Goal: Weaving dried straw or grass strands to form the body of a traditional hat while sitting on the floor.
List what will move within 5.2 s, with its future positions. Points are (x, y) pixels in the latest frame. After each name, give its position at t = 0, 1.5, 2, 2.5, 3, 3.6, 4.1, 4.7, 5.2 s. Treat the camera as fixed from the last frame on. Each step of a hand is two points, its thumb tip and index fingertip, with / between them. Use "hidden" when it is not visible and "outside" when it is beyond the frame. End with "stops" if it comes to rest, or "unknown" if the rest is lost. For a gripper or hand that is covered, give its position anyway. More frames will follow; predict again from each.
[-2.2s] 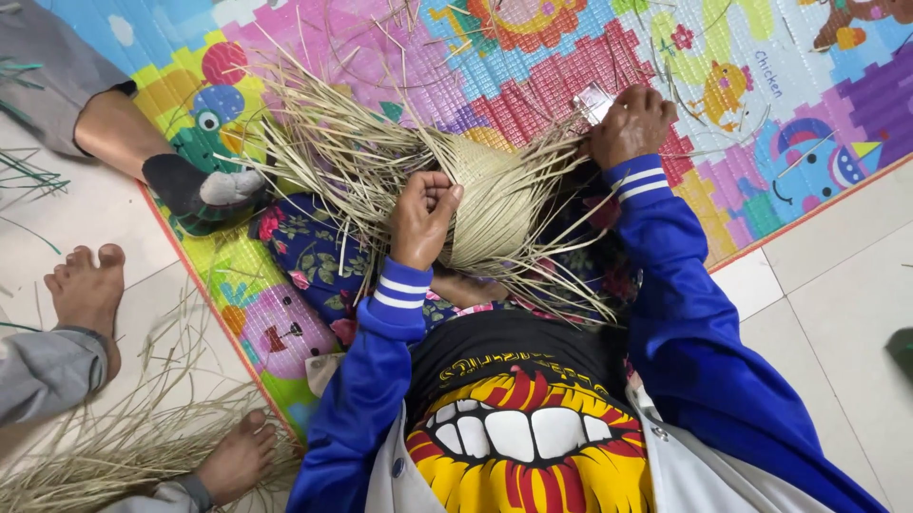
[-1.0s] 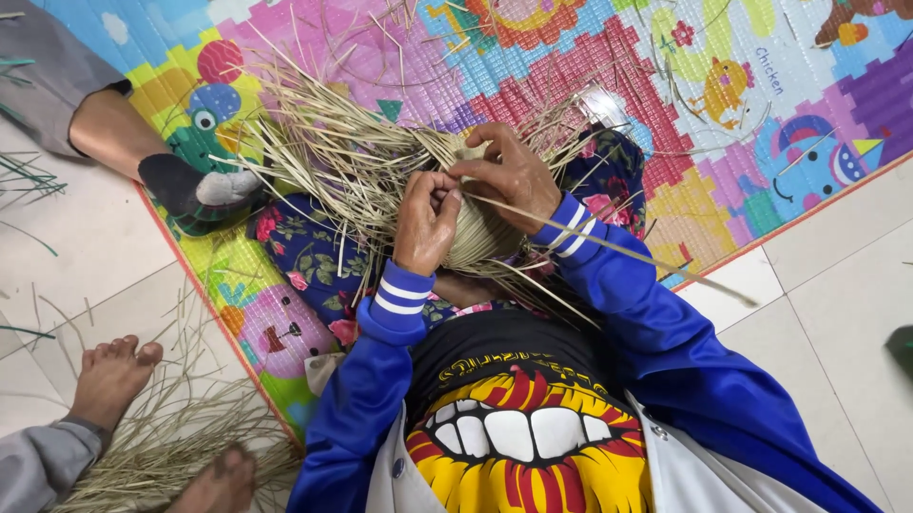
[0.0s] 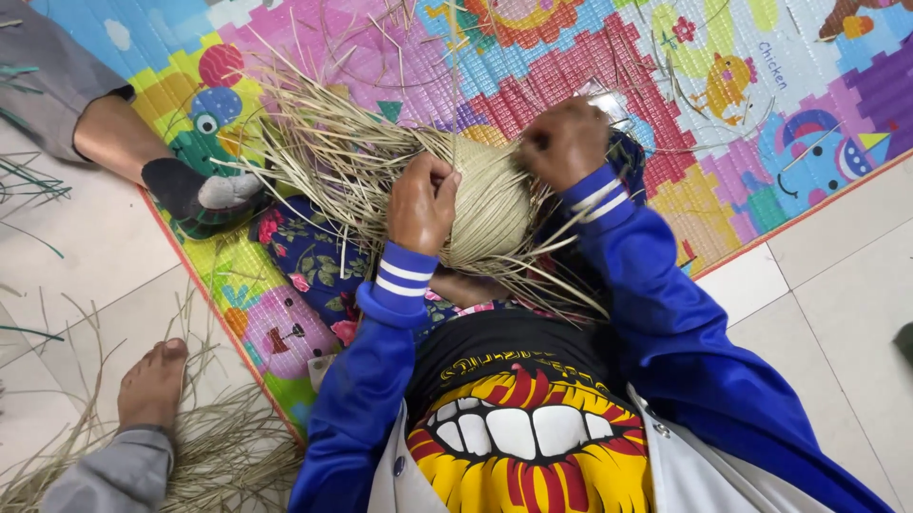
left hand: (455, 178)/(446, 177) (455, 172)/(446, 176) (459, 196)/(451, 201) (463, 229)/(455, 230) (469, 227)/(460, 228) (464, 226)/(450, 223) (472, 239)/(457, 222) (466, 241)/(469, 231) (469, 240)/(471, 234)
right hand: (524, 148)/(529, 146) (499, 172)/(532, 140) (489, 206)/(514, 166) (483, 237)/(510, 187) (594, 190)/(596, 216) (591, 153)/(614, 140) (657, 131)/(710, 106) (472, 248)/(467, 232) (488, 245)/(465, 244)

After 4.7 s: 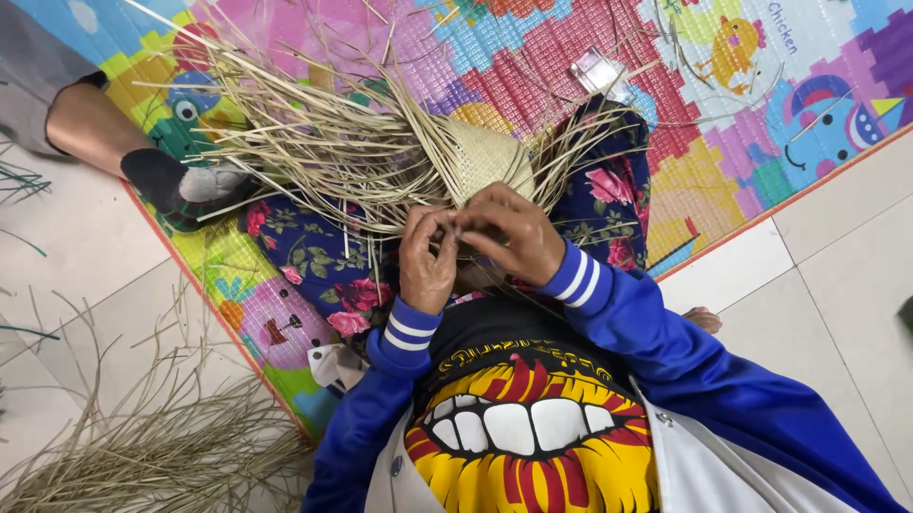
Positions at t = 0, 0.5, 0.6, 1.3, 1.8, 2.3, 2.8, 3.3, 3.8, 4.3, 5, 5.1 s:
right hand: (464, 234)/(457, 217) (478, 231)/(455, 231) (472, 209)/(453, 205) (492, 211)/(500, 212) (599, 99)/(606, 109) (483, 208)/(472, 200) (475, 259)/(476, 257) (477, 224)/(479, 219) (472, 225)/(477, 213) (468, 247)/(483, 223) (488, 232)/(460, 237) (484, 215)/(455, 218)

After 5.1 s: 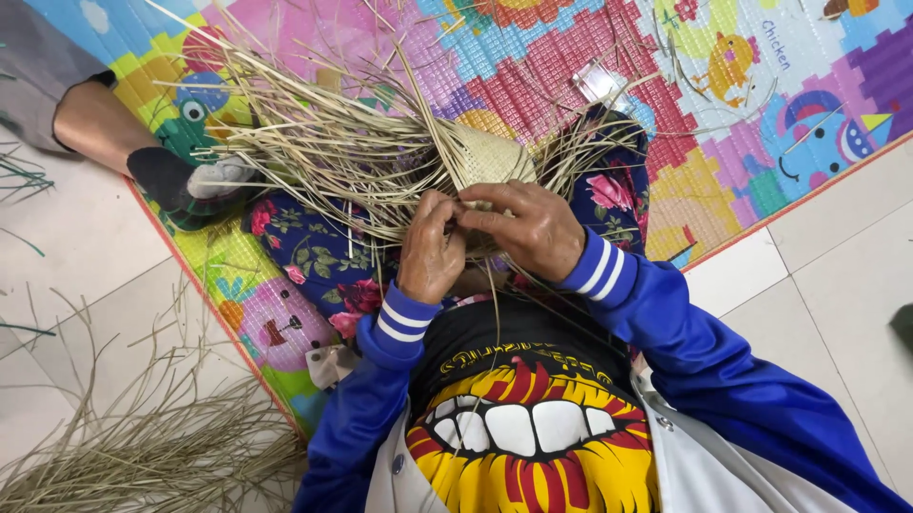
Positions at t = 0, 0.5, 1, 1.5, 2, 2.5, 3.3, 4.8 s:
left hand: (459, 218)/(466, 217) (472, 226)/(473, 201) (468, 207)/(458, 209) (469, 215)/(454, 199) (466, 213)/(463, 207) (462, 211)/(466, 209) (471, 209)/(471, 211) (466, 209)/(460, 191)
right hand: (488, 212)/(459, 214) (481, 201)/(485, 196) (486, 191)/(498, 184) (638, 62)/(659, 65) (482, 211)/(470, 194) (493, 231)/(482, 241) (477, 199)/(490, 199) (474, 179)/(480, 178)

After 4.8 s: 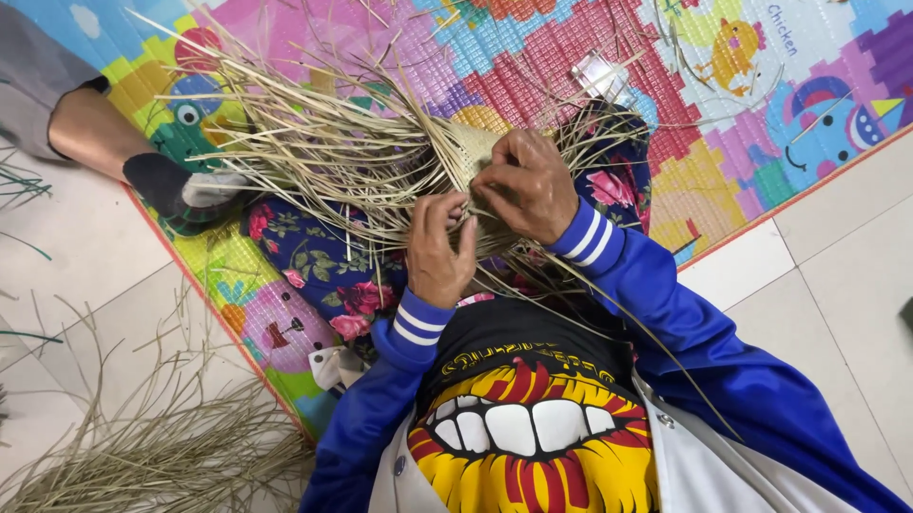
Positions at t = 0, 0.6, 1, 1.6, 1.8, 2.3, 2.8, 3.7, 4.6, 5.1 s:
left hand: (470, 212)/(464, 194) (471, 201)/(461, 202) (467, 191)/(454, 183) (458, 185)/(454, 183) (464, 199)/(452, 186) (466, 200)/(455, 189) (459, 198)/(460, 193) (475, 194)/(471, 196) (471, 212)/(461, 190) (459, 185)/(453, 188)
right hand: (478, 182)/(484, 181) (533, 130)/(546, 132) (461, 248)/(477, 139) (454, 214)/(467, 147) (466, 182)/(469, 144) (469, 172)/(466, 162) (477, 191)/(471, 212) (473, 190)/(477, 185) (502, 158)/(509, 155) (536, 133)/(543, 132)

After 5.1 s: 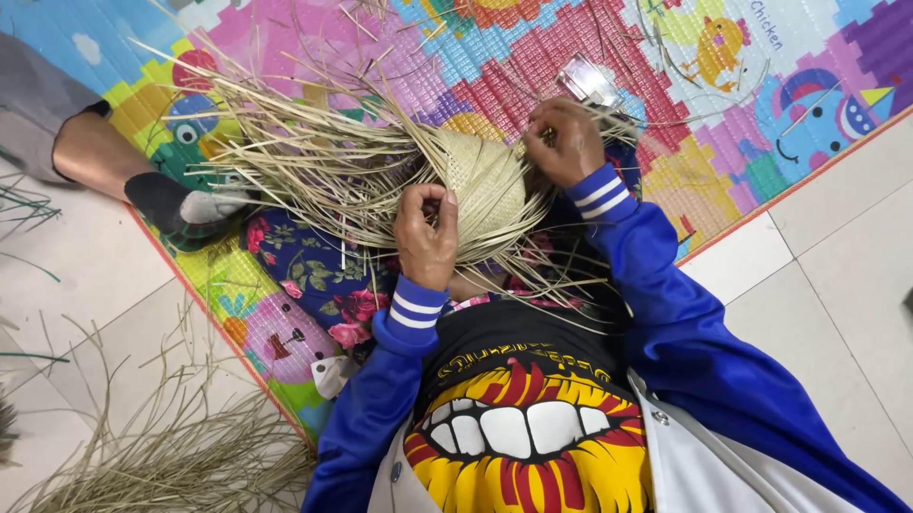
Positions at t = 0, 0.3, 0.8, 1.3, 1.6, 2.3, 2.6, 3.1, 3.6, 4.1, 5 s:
left hand: (449, 192)/(442, 195) (458, 201)/(445, 193) (455, 203)/(455, 194) (454, 203)/(452, 194) (460, 198)/(462, 197) (458, 192)/(447, 183) (444, 191)/(440, 186) (455, 204)/(448, 194) (453, 197)/(449, 197) (454, 190)/(449, 191) (455, 197)/(456, 190)
right hand: (525, 138)/(533, 136) (554, 113)/(560, 84) (473, 201)/(461, 204) (460, 181)/(465, 181) (461, 184)/(472, 183) (530, 117)/(543, 107) (469, 183)/(456, 170) (460, 197)/(469, 192) (458, 190)/(472, 182) (466, 186)/(476, 182) (467, 198)/(466, 212)

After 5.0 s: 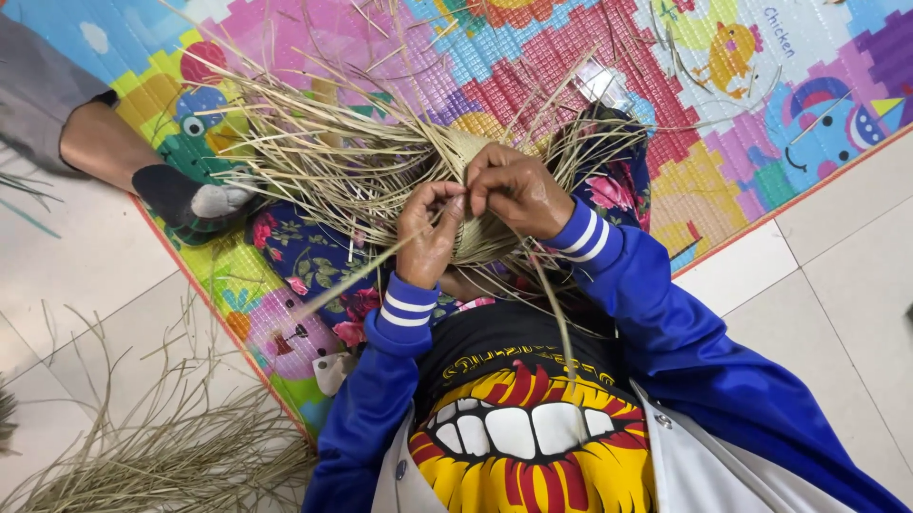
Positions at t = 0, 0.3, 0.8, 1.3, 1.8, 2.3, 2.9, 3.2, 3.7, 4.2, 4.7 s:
left hand: (463, 198)/(463, 192) (465, 193)/(463, 191) (470, 198)/(473, 196) (464, 184)/(456, 185) (466, 194)/(459, 191) (469, 193)/(463, 183) (462, 194)/(448, 182) (465, 194)/(457, 182) (459, 191)/(459, 191) (472, 206)/(464, 179) (458, 178)/(454, 184)
right hand: (474, 200)/(473, 214) (470, 178)/(453, 171) (475, 180)/(485, 178) (541, 133)/(552, 133) (476, 197)/(468, 180) (501, 114)/(503, 122) (477, 164)/(477, 151) (475, 174)/(466, 168) (471, 186)/(460, 183) (470, 178)/(472, 174) (486, 163)/(498, 161)

